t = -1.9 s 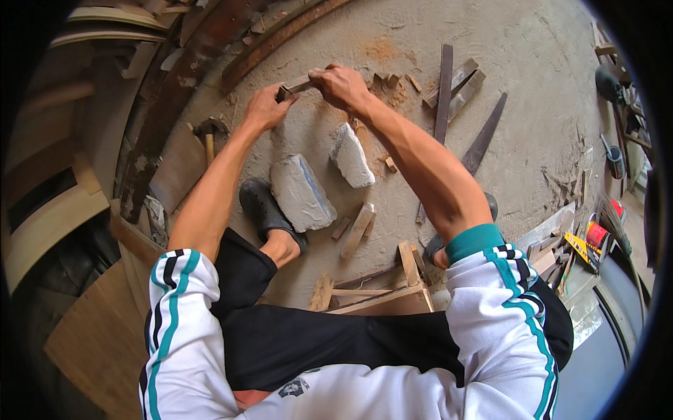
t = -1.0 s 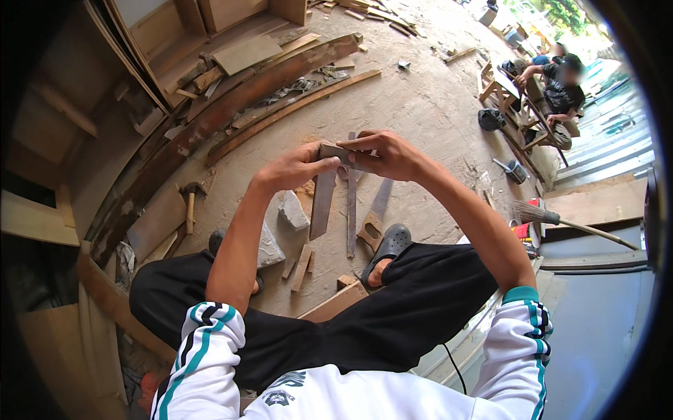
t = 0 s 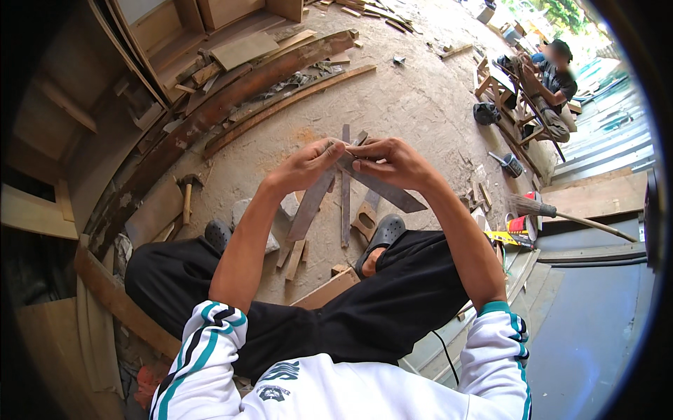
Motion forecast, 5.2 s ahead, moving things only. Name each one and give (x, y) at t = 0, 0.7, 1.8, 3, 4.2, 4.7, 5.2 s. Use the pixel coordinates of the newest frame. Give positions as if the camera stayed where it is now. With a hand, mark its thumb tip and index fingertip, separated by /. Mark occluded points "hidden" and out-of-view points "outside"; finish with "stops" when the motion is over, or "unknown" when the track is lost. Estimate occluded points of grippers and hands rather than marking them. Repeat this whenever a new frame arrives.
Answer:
dark mitered wooden strip: (311, 201) (317, 196) (326, 174) (338, 183) (343, 184) (345, 183) (348, 187)
dark mitered wooden strip: (385, 188) (386, 187) (384, 176) (367, 145) (370, 126) (370, 124) (379, 137)
left hand: (340, 144)/(348, 154) (347, 143)/(354, 153) (351, 124)/(362, 128) (331, 132)/(344, 134) (330, 129)/(343, 131) (328, 129)/(340, 129) (331, 135)/(341, 134)
right hand: (356, 166)/(345, 150) (361, 166)/(350, 149) (358, 125)/(346, 147) (339, 162)/(344, 156) (343, 120)/(339, 130) (340, 127)/(340, 133) (337, 133)/(338, 135)

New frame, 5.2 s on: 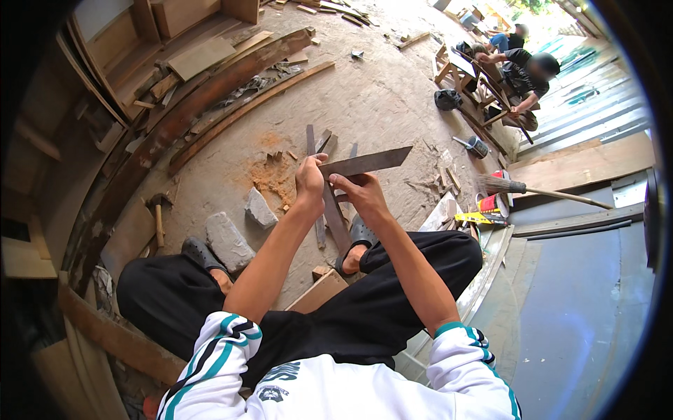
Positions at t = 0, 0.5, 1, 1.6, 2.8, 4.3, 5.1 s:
dark mitered wooden strip: (334, 217) (338, 219) (310, 226) (266, 255) (268, 268) (271, 251) (313, 229)
dark mitered wooden strip: (365, 164) (372, 163) (374, 202) (310, 237) (315, 241) (304, 199) (356, 201)
left hand: (313, 160)/(322, 156) (321, 157)/(330, 152) (325, 160)/(333, 157) (275, 206)/(275, 199) (286, 213)/(293, 226) (285, 186)/(288, 202) (332, 173)/(332, 193)
right hand: (333, 177)/(331, 174) (341, 195)/(348, 194) (334, 185)/(342, 189) (274, 220)/(277, 227) (281, 229)/(284, 231) (295, 209)/(291, 196) (356, 198)/(358, 185)

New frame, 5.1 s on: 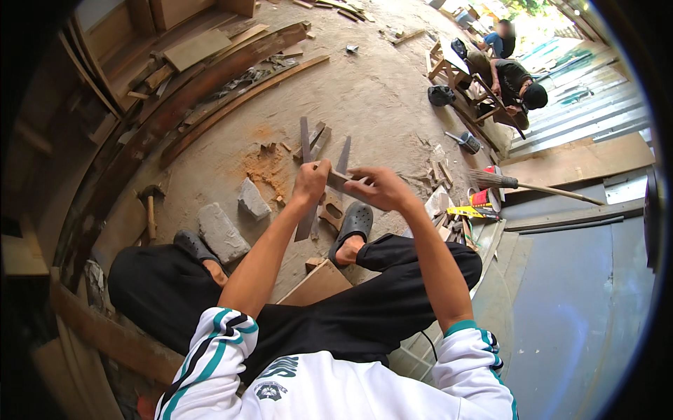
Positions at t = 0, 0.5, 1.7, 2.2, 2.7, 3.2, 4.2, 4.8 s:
dark mitered wooden strip: (307, 215) (268, 257) (307, 184) (291, 211) (279, 231) (270, 246) hidden hidden
dark mitered wooden strip: (350, 187) (276, 211) (278, 116) (342, 153) (327, 153) (291, 208) hidden hidden
small triangular wood block: hidden hidden hidden hidden hidden (324, 193) (338, 174) (355, 196)
left hand: (325, 160)/(326, 180) (244, 213)/(252, 221) (255, 150)/(268, 147) (306, 168)/(319, 175) (291, 170)/(302, 176) (264, 197)/(267, 211) (328, 169)/(326, 180) (349, 180)/(340, 192)
right hand: (350, 184)/(351, 172) (316, 185)/(321, 180) (315, 142)/(314, 136) (335, 208)/(334, 198) (320, 196)/(323, 190) (334, 186)/(333, 184) (351, 174)/(348, 167) (358, 202)/(369, 194)

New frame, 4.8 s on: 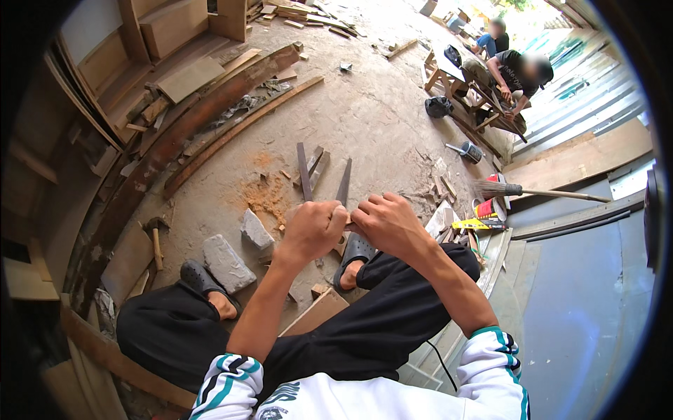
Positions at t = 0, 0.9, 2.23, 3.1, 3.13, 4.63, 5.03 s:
dark mitered wooden strip: hidden (280, 276) (280, 276) (264, 263) (260, 263) (274, 235) (270, 237)
dark mitered wooden strip: hidden (283, 255) (286, 254) (293, 252) (289, 250) (322, 178) (318, 182)
small triangular wood block: (349, 224) (330, 208) hidden hidden hidden hidden hidden
left hand: (340, 209)/(334, 222) (319, 196)/(326, 212) (250, 262)/(253, 267) (244, 261)/(244, 266) (240, 257)/(241, 262) (273, 173)/(289, 166) (262, 173)/(285, 160)
right hand: (352, 230)/(363, 221) (332, 219)/(345, 227) (306, 251)/(309, 249) (300, 250)/(305, 245) (300, 246)/(304, 241) (353, 186)/(359, 191) (346, 191)/(354, 196)

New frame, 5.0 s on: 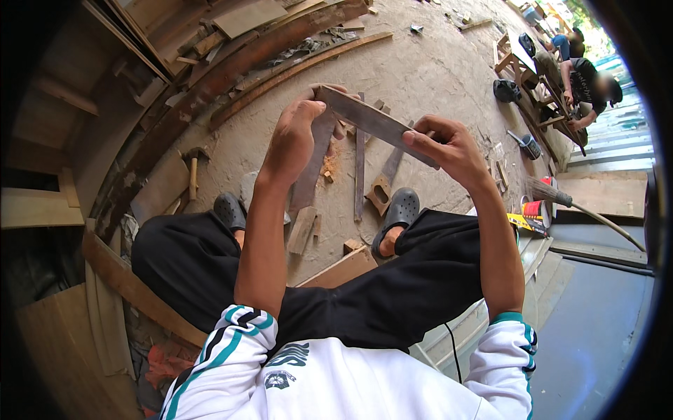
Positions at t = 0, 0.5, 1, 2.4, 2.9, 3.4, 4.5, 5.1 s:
dark mitered wooden strip: (312, 161) (313, 160) (322, 175) (328, 184) (331, 187) (332, 188) (362, 180) (364, 171)
dark mitered wooden strip: (375, 123) (370, 126) (371, 135) (368, 145) (370, 146) (373, 149) (338, 83) (353, 89)
small triangular wood block: hidden hidden hidden hidden hidden hidden (387, 136) (352, 137)
left hand: (316, 100)/(344, 93) (308, 90)/(342, 100) (325, 90)/(342, 115) (293, 91)/(346, 131) (336, 105)/(350, 133) (342, 120)/(347, 134) (317, 118)/(337, 105) (325, 127)/(350, 113)
right hand: (405, 136)/(412, 146) (399, 144)/(408, 148) (397, 150)/(410, 153) (398, 159)/(412, 155) (395, 160)/(412, 155) (393, 162)/(412, 156) (384, 147)/(379, 125) (357, 148)/(362, 129)

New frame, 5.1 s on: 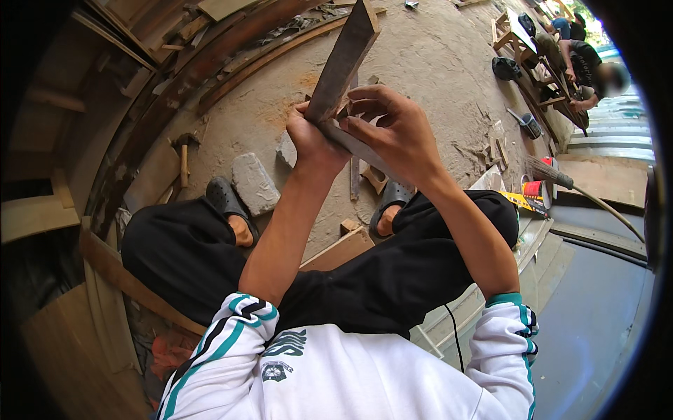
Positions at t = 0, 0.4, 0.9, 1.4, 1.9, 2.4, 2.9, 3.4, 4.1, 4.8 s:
dark mitered wooden strip: (357, 147) (357, 148) (353, 146) (353, 148) (360, 147) (359, 147) (350, 146) (342, 144) (339, 146) (336, 143)
dark mitered wooden strip: (343, 61) (343, 64) (346, 68) (339, 72) (337, 69) (336, 70) (327, 72) (322, 70) (325, 68) (328, 63)
small triangular wood block: (343, 111) (342, 113) (336, 117) (328, 121) (331, 118) (328, 117) (323, 119) (318, 118) stops
left hand: (314, 103)/(341, 86) (317, 108)/(344, 92) (307, 110)/(321, 98) (295, 113)/(302, 102) (297, 114)/(311, 100) (299, 114)/(311, 101) (292, 117)/(304, 104) (288, 116)/(300, 103) (280, 113)/(290, 107) (275, 107)/(286, 102)
right hand: (349, 123)/(353, 102) (345, 125)/(354, 113) (343, 127)/(345, 120) (338, 128)/(337, 122) (341, 117)/(340, 117) (336, 119)/(336, 114) (330, 126)/(332, 121) (327, 131)/(330, 121) (324, 131)/(327, 121) (327, 131)/(323, 114)

